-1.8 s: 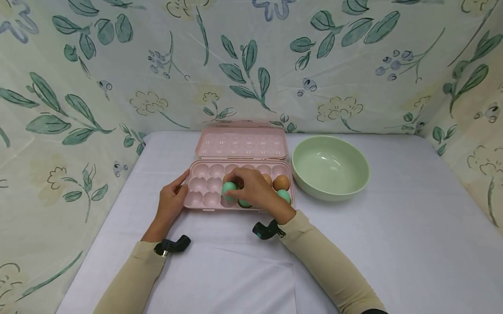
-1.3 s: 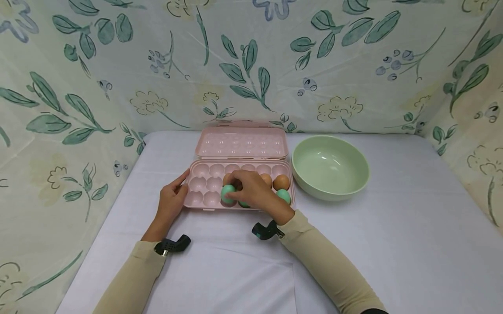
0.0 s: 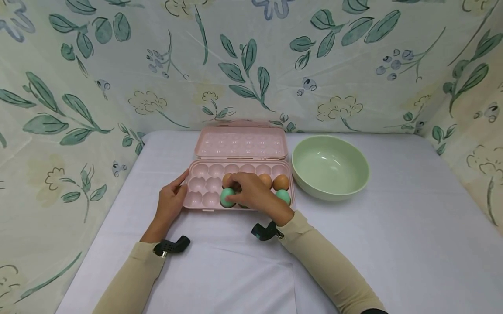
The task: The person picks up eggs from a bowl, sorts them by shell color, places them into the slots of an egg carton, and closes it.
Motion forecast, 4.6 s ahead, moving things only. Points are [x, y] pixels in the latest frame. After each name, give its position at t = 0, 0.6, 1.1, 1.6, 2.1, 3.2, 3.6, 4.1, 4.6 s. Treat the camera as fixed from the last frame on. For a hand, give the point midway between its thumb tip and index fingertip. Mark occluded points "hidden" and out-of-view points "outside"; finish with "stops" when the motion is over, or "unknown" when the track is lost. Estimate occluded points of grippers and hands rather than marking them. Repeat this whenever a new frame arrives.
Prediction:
pink egg carton lid: [241, 143] [241, 143] [241, 143] [241, 143] [241, 143] [241, 142] [241, 140] [240, 138] [240, 133]
left hand: [190, 177] [189, 177] [191, 173] [189, 147] [189, 130] [202, 129] [202, 127] [199, 123] [196, 119]
right hand: [229, 194] [231, 185] [255, 160] [275, 140] [285, 121] [278, 123] [279, 122] [281, 120] [287, 115]

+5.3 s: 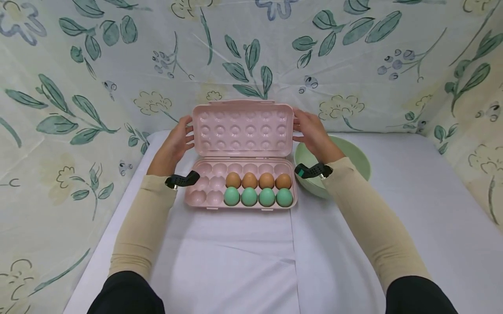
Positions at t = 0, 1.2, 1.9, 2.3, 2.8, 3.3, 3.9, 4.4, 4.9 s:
pink egg carton lid: [244, 129] [240, 138] [239, 159] [239, 167] [239, 174] [240, 179] stops
left hand: [195, 117] [183, 128] [181, 149] [182, 158] [185, 167] [186, 175] [190, 177] [200, 185] [206, 195]
right hand: [297, 110] [304, 125] [307, 150] [305, 163] [303, 172] [300, 180] [299, 183] [294, 190] [289, 198]

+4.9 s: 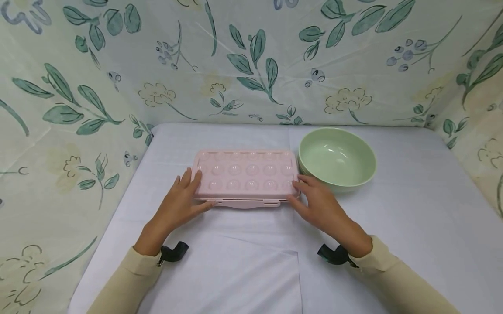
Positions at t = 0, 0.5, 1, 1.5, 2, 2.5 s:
left hand: [210, 188] [217, 196] [223, 200] [218, 196] stops
right hand: [294, 192] [278, 197] [277, 199] [277, 198] stops

